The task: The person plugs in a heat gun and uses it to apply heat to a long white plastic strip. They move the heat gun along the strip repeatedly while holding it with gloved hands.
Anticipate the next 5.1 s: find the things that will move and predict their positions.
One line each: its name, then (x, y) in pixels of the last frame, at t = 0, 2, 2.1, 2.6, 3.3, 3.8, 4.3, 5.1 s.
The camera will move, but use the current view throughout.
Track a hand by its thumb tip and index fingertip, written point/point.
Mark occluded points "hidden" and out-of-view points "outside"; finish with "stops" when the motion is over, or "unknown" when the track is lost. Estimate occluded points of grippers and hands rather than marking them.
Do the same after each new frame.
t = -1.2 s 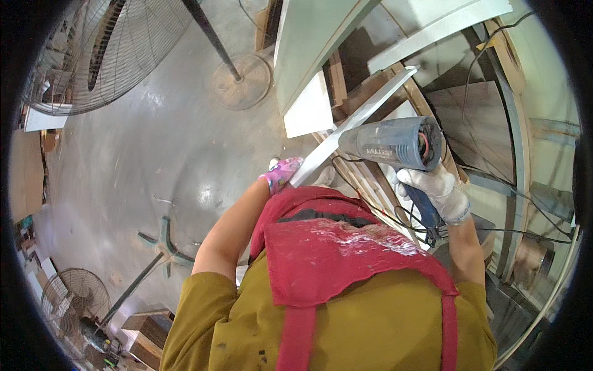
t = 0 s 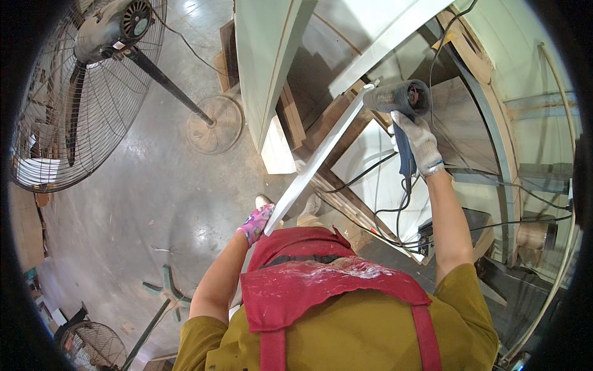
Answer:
blue heat gun: (401, 105) (398, 179) stops
long narrow white board: (320, 155) (327, 161) (332, 166) (337, 165) (335, 165) (338, 185) (354, 177) (339, 182)
thin white plastic edge strip: (322, 157) (337, 162) (341, 171) (335, 177) (344, 172) (343, 192) (358, 185) (344, 247)
left hand: (277, 214)/(278, 214) (286, 227)/(290, 233) (285, 225)/(290, 232) (289, 210)/(293, 222) (292, 218)/(290, 219) (303, 228)/(296, 222) (376, 110)/(388, 133) (434, 37)/(415, 16)
right hand: (394, 116)/(391, 121) (338, 176)/(337, 176) (323, 212)/(324, 206) (267, 268)/(267, 271) (334, 177)/(333, 181) (329, 229)/(330, 221) (333, 259)/(337, 254) (311, 332)/(318, 327)

